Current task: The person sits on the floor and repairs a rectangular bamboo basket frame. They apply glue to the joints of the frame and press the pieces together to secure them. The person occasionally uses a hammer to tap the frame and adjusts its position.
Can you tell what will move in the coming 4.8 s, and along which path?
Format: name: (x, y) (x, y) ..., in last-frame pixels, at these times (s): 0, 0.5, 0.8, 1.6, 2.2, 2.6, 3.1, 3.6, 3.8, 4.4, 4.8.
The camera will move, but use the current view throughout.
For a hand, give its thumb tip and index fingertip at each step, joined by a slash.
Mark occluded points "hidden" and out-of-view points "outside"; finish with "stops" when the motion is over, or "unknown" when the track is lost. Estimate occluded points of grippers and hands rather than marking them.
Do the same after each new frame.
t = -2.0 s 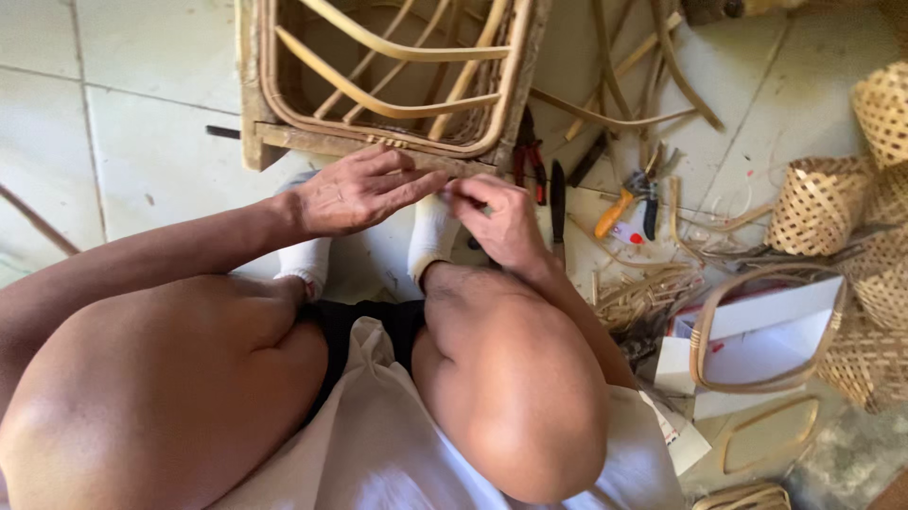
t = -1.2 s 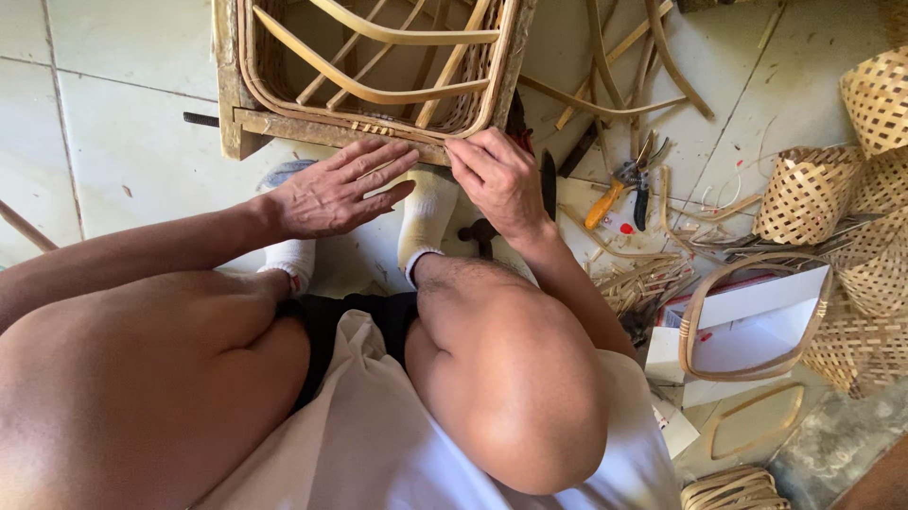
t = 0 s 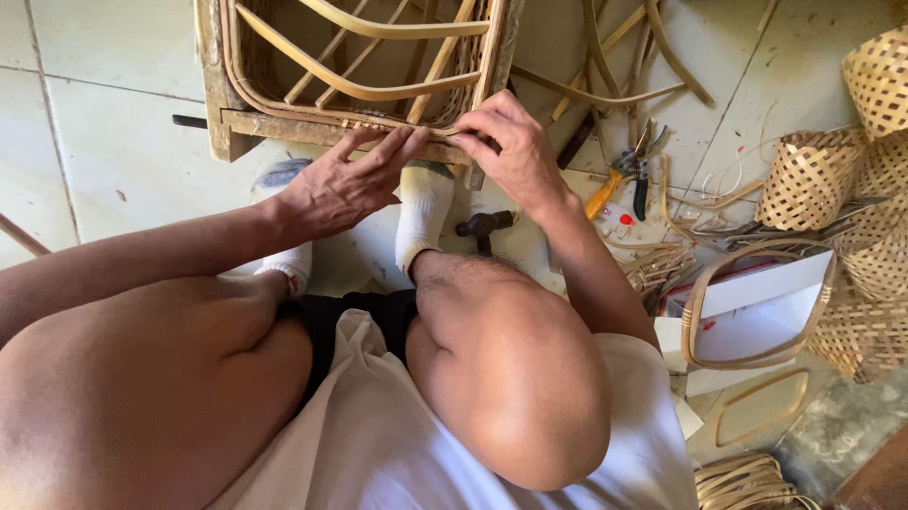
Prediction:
small white glue bottle with red nozzle: (619, 215) (619, 215) (619, 215) (619, 215) (619, 215) (619, 215) (523, 172) (508, 152) (505, 149) stops
left hand: (393, 192)/(393, 160) (384, 176)/(387, 153) (391, 176)/(392, 152) (392, 167)/(387, 149) (400, 166)/(422, 134) (391, 175)/(389, 161) (384, 177)/(378, 164) (384, 178)/(376, 165) (385, 178)/(376, 166) (386, 180)/(390, 162) (381, 184)/(395, 160)
right hand: (453, 141)/(459, 130) (471, 126)/(466, 116) (469, 132)/(463, 118) (474, 130)/(471, 133) (607, 220)/(620, 221) (617, 205)/(621, 212) (515, 190)/(541, 154) (510, 171)/(521, 132) (512, 167)/(517, 130) (508, 170)/(514, 136) (505, 167)/(511, 136)

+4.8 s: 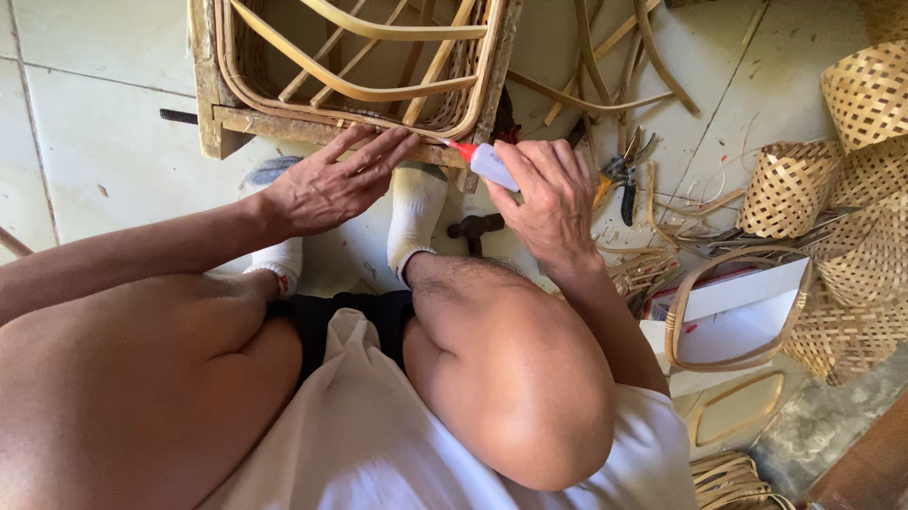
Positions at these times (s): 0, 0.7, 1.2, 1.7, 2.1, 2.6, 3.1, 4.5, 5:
small white glue bottle with red nozzle: (488, 162) (476, 160) (470, 154) (474, 150) (589, 60) (560, 34) stops
left hand: (367, 189)/(382, 165) (374, 184)/(392, 157) (377, 184)/(398, 153) (378, 184)/(397, 156) (381, 180)/(396, 156) (375, 185)/(393, 159) (390, 183)/(428, 143) (384, 163)/(428, 131) (386, 161)/(431, 130)
right hand: (494, 176)/(499, 145) (486, 176)/(489, 142) (478, 170)/(482, 134) (475, 161)/(484, 132) (571, 73)/(581, 63) (559, 77)/(573, 69) (454, 143)/(453, 134) (451, 134)/(447, 131) (449, 140)/(441, 121)

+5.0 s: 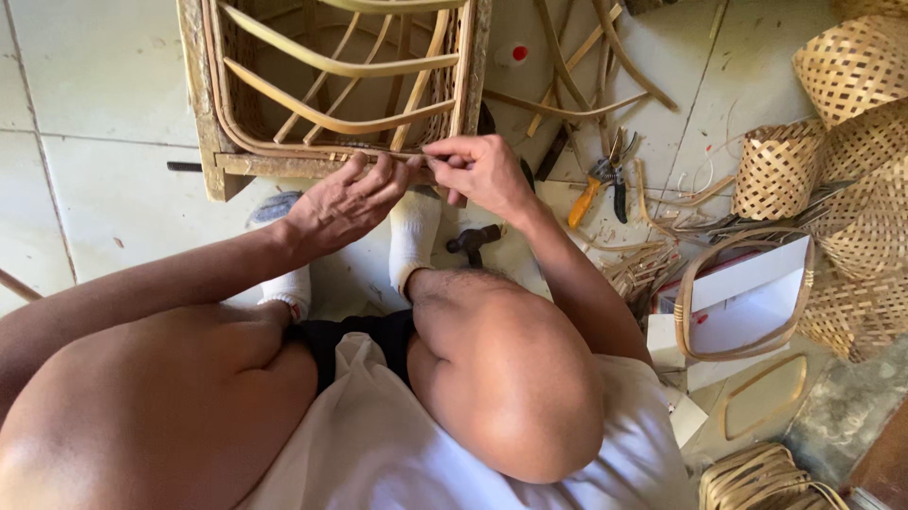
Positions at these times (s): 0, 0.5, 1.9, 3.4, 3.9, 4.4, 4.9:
left hand: (378, 194)/(416, 160) (382, 194)/(417, 160) (368, 198)/(396, 157) (320, 228)/(322, 228) (411, 179)/(422, 191) (401, 166)/(419, 190) (402, 162)/(420, 190)
right hand: (435, 167)/(426, 151) (438, 164)/(430, 152) (435, 167)/(435, 151) (427, 162)/(439, 170) (418, 158)/(427, 158) stops

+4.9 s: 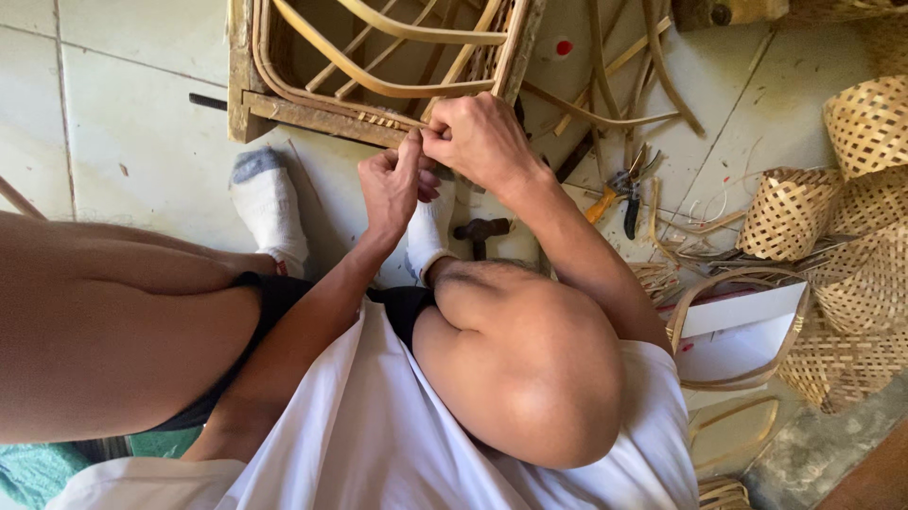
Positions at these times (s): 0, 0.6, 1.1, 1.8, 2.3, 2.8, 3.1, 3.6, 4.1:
small white glue bottle with red nozzle: (559, 50) (559, 50) (559, 50) (481, 167) (474, 147) (469, 142) (499, 153) stops
right hand: (430, 133)/(438, 131) (457, 119)/(460, 121) (544, 51)/(589, 35) (477, 184)/(492, 145) (483, 161)/(487, 129) (487, 155)/(480, 125) (508, 172)/(514, 137) stops

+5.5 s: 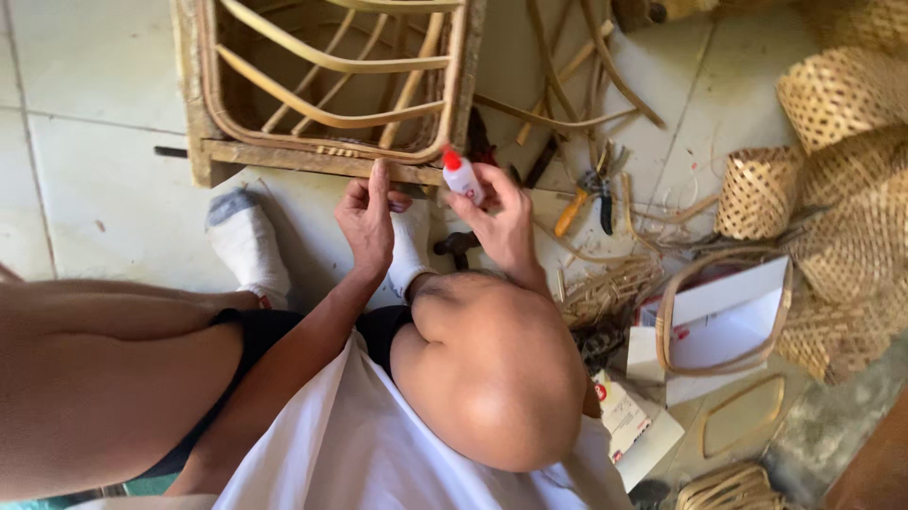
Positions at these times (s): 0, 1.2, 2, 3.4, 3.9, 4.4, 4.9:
small white glue bottle with red nozzle: (460, 176) (391, 166) (349, 157) (462, 131) (464, 136) (472, 113) (476, 73)
right hand: (450, 197)/(465, 170) (404, 180)/(393, 146) (366, 173)/(353, 139) (462, 140)/(462, 150) (468, 141)/(461, 149) (471, 124)/(471, 130) (483, 72)/(478, 96)

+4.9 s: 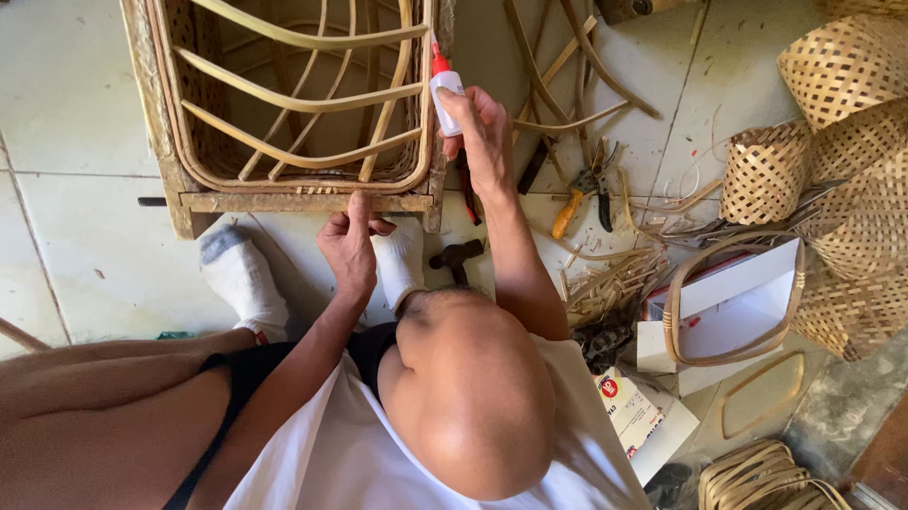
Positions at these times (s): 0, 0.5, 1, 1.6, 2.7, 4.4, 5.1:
small white glue bottle with red nozzle: (445, 93) (449, 44) (449, 50) outside outside (419, 180) (392, 169)
rectangular bamboo basket frame in a wooden mold: (295, 91) (295, 91) (295, 91) (295, 91) (295, 91) hidden (269, 50)
left hand: (358, 197)/(378, 222) (356, 200)/(376, 223) (355, 201)/(378, 226) (357, 206)/(381, 228) (327, 213)/(333, 220) unknown
right hand: (452, 94)/(451, 116) (456, 48)/(450, 67) (458, 55)/(448, 72) outside/(459, 10) outside (411, 205)/(418, 174) (383, 198)/(385, 164)

